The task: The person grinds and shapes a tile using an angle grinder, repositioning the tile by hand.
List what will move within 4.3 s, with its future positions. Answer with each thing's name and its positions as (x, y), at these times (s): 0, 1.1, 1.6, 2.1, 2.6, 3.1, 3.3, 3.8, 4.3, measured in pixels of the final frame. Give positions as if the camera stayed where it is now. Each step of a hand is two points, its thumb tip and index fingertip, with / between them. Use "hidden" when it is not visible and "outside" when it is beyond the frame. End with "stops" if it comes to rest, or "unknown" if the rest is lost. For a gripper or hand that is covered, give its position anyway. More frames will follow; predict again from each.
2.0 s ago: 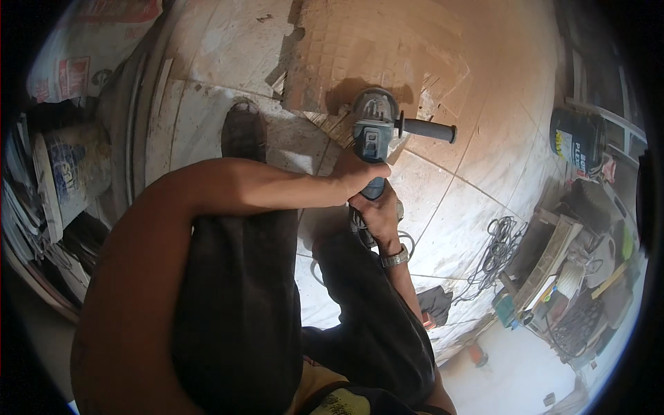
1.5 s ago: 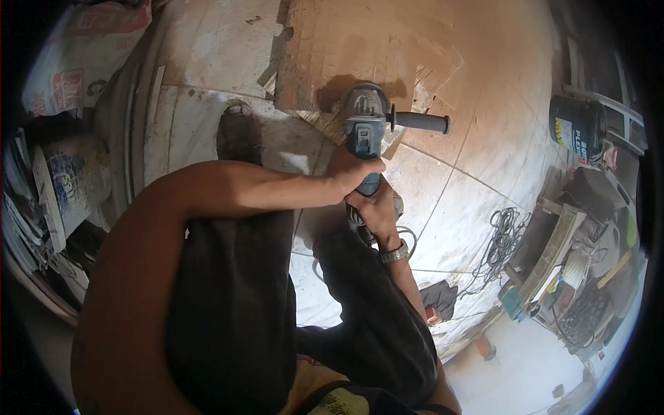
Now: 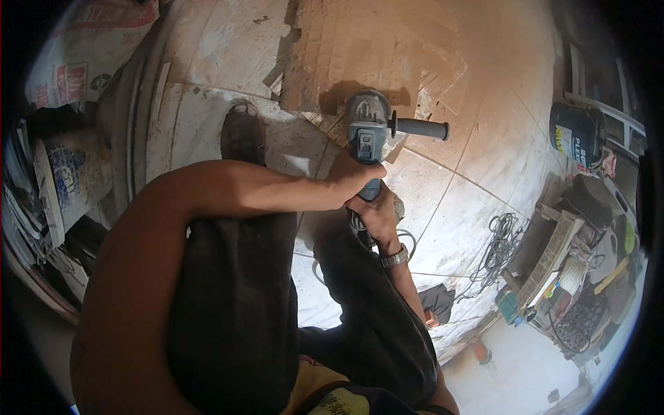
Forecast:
blue-grey angle grinder: (366, 143) (380, 136) (374, 132) (368, 130) (372, 125) (389, 129) (378, 127) (365, 129) (381, 129)
left hand: (384, 173)/(374, 165) (394, 161)/(385, 157) (390, 158)/(382, 152) (387, 157)/(378, 153) (390, 155)/(381, 149) (402, 157)/(392, 155) (395, 154)/(386, 148) (387, 156)/(376, 149) (398, 157)/(389, 152)
right hand: (347, 200)/(358, 184) (357, 187)/(364, 175) (352, 186)/(361, 172) (348, 185)/(358, 170) (352, 179)/(362, 165) (364, 178)/(372, 167) (357, 180)/(365, 168) (348, 186)/(358, 170) (361, 180)/(369, 170)

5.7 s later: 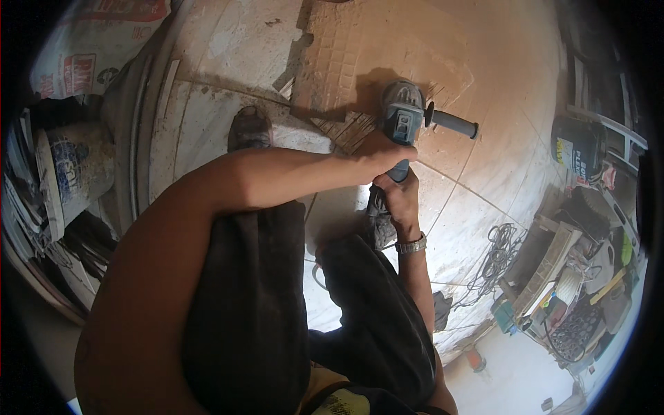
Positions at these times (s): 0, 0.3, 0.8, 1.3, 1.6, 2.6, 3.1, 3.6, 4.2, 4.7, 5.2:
blue-grey angle grinder: (402, 127) (391, 124) (384, 120) (377, 115) (384, 116) (379, 118) (390, 118) (391, 125) (380, 122) (402, 129) (373, 125)
left hand: (413, 156)/(403, 157) (407, 152)/(397, 149) (403, 151)/(392, 145) (394, 145)/(385, 142) (400, 145)/(392, 143) (401, 148)/(391, 142) (405, 146)/(394, 146) (408, 154)/(399, 152) (398, 150)/(390, 147) (415, 157)/(403, 152) (393, 155)/(384, 151)
right hand: (375, 176)/(381, 167) (369, 176)/(375, 164) (363, 176)/(370, 162) (359, 173)/(365, 161) (364, 170)/(371, 159) (360, 175)/(368, 162) (369, 172)/(376, 161) (370, 178)/(377, 165) (361, 177)/(370, 164) (377, 178)/(383, 169) (356, 183)/(366, 169)

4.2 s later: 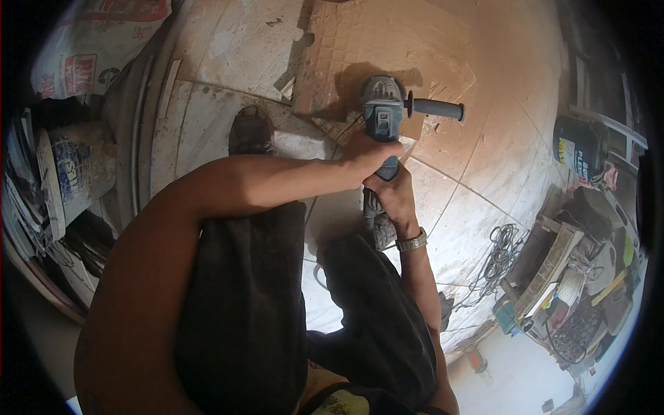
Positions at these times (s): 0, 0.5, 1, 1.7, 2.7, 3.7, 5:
blue-grey angle grinder: (383, 122) (405, 130) (376, 126) (399, 131) (398, 136) (396, 145) (378, 135)
left hand: (401, 151)/(392, 148) (418, 158)/(406, 153) (396, 156)/(387, 151) (414, 159)/(404, 157) (411, 166)/(401, 157) (409, 173)/(399, 169) (398, 163)/(387, 157)
right hand: (363, 178)/(373, 165) (379, 179)/(386, 170) (359, 183)/(368, 170) (374, 182)/(382, 171) (373, 187)/(380, 177) (372, 195)/(381, 185) (360, 191)/(369, 177)

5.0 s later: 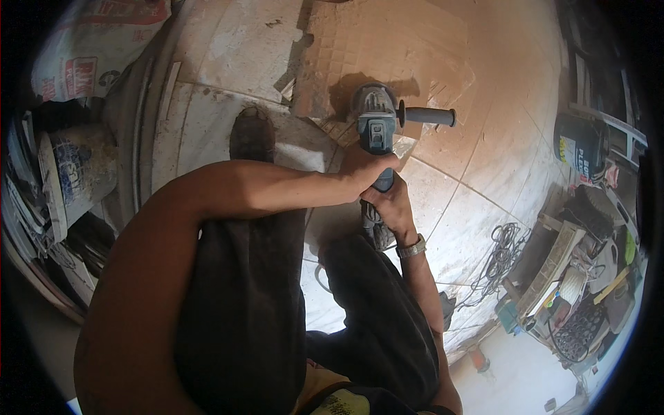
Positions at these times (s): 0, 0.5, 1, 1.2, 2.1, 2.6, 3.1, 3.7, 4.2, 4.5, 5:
blue-grey angle grinder: (377, 135) (397, 132) (377, 122) (390, 119) (399, 102) (394, 102) (390, 97) (392, 94) (395, 92) (385, 87) (404, 92)
left hand: (397, 163)/(386, 157) (412, 161)/(402, 156) (397, 148)/(387, 145) (408, 148)/(399, 146) (415, 131)/(406, 133) (412, 130)/(402, 132) (408, 126)/(399, 127) (405, 122)/(395, 125) (410, 120)/(400, 123) (406, 116)/(400, 118) (423, 122)/(415, 122)
right hand: (360, 190)/(369, 177) (373, 183)/(380, 173) (363, 178)/(370, 166) (370, 173)/(377, 163) (377, 155)/(381, 149) (375, 155)/(376, 145) (372, 152)/(373, 145) (370, 146)/(372, 141) (373, 143)/(374, 136) (367, 140)/(368, 132) (382, 140)/(383, 136)

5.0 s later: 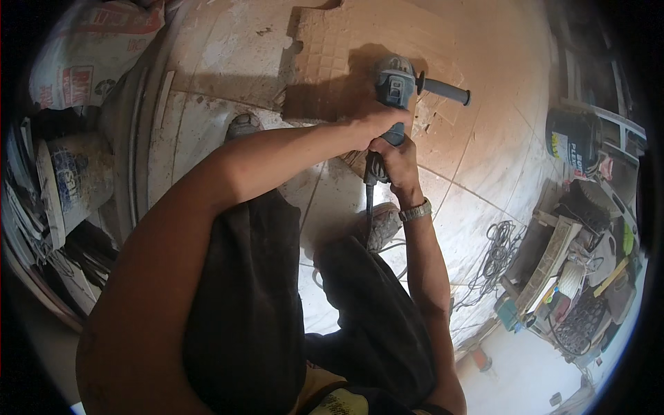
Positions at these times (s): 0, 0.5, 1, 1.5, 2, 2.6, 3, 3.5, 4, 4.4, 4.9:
blue-grey angle grinder: (393, 94) (386, 93) (370, 90) (395, 90) (371, 85) (397, 93) (376, 89) (373, 81) (375, 82) (394, 87) (406, 92)
left hand: (413, 123)/(405, 124) (404, 122)/(397, 123) (392, 116)/(388, 119) (410, 118)/(402, 119) (387, 112)/(381, 115) (414, 120)/(407, 122) (395, 118)/(387, 120) (391, 105)/(385, 106) (394, 106)/(387, 109) (412, 116)/(404, 117) (420, 121)/(411, 120)
right hand: (372, 142)/(374, 139) (367, 142)/(367, 139) (353, 143)/(356, 135) (371, 139)/(374, 134) (353, 140)/(357, 131) (372, 141)/(376, 133) (358, 141)/(361, 134) (358, 136)/(361, 127) (360, 138)/(363, 129) (375, 139)/(378, 133) (384, 141)/(386, 136)

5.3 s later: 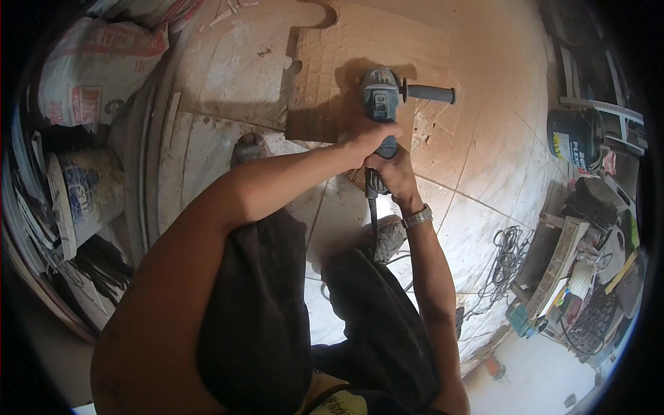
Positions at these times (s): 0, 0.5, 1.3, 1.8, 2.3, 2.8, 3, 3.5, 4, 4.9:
blue-grey angle grinder: (381, 107) (382, 109) (377, 111) (372, 104) (381, 102) (396, 108) (390, 105) (376, 99) (374, 100) (392, 112)
left hand: (400, 132)/(393, 131) (399, 135)/(392, 135) (396, 136)/(388, 136) (392, 127)/(387, 131) (398, 127)/(391, 129) (414, 137)/(408, 140) (406, 130)/(399, 132) (397, 125)/(392, 127) (395, 126)/(390, 130) (409, 138)/(400, 139)

